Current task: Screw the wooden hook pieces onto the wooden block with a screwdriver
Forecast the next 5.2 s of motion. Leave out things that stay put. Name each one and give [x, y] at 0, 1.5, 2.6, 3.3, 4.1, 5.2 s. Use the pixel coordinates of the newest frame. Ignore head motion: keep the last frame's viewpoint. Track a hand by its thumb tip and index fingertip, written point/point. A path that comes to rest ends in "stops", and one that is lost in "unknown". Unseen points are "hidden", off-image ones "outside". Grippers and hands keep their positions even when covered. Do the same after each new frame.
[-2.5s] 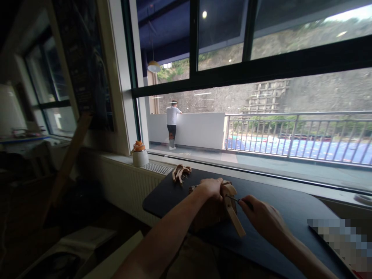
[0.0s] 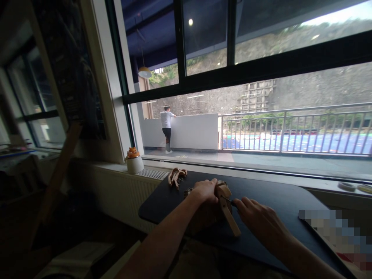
right hand: [246, 211]/[237, 209] [245, 210]/[236, 203] [242, 206]/[241, 211] [248, 208]/[238, 210] [246, 210]/[237, 210] [239, 200]/[243, 212]

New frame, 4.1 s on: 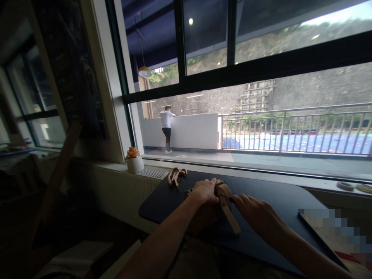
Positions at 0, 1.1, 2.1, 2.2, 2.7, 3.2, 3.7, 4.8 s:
black-handled screwdriver: [231, 200] [233, 200] [236, 203] [235, 201] [234, 203] [242, 207] [240, 204] [233, 204]
right hand: [246, 208]/[237, 208] [239, 199]/[243, 211] [236, 207]/[233, 199] [245, 209]/[234, 200] [239, 204]/[239, 213] [244, 213]/[241, 216] [243, 209]/[239, 204] [238, 210]/[232, 207]

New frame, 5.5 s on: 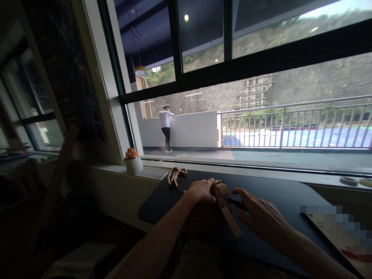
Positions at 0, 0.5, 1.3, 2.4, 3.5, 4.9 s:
right hand: [238, 207]/[233, 196] [241, 207]/[242, 209] [245, 202]/[240, 197] [236, 202]/[239, 208] [236, 204]/[235, 207] [243, 207]/[235, 209]

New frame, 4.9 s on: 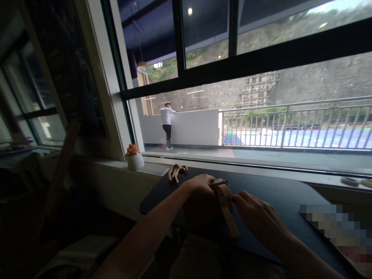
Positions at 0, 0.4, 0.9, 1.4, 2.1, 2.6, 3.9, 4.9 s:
black-handled screwdriver: [232, 198] [235, 199] [232, 198] [236, 199] [239, 202] [237, 201] [234, 198] [236, 201]
right hand: [243, 204]/[236, 206] [242, 205]/[237, 206] [239, 205]/[235, 208] [238, 203]/[234, 201] [239, 203]/[238, 199] [238, 204]/[240, 206] [248, 208]/[239, 207] [240, 200]/[245, 211]

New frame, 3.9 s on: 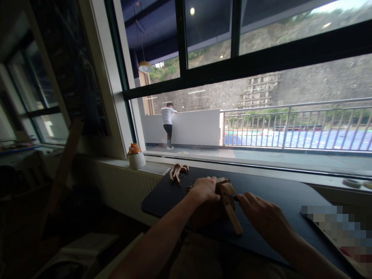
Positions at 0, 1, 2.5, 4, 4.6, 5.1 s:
black-handled screwdriver: [235, 198] [238, 201] [239, 203] [251, 192] stops
wooden block with attached hook: [209, 207] [208, 206] [209, 206] [228, 223] stops
right hand: [250, 208]/[240, 207] [241, 200]/[246, 211] [245, 207]/[241, 207] [239, 193]/[239, 193] stops

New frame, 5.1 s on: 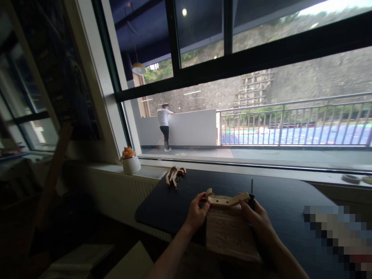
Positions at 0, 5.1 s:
black-handled screwdriver: [252, 196] [282, 217]
wooden block with attached hook: [229, 229] [214, 213]
left hand: [210, 200]/[208, 193] [202, 209]/[201, 194]
right hand: [239, 198]/[239, 195] [262, 206]/[261, 203]

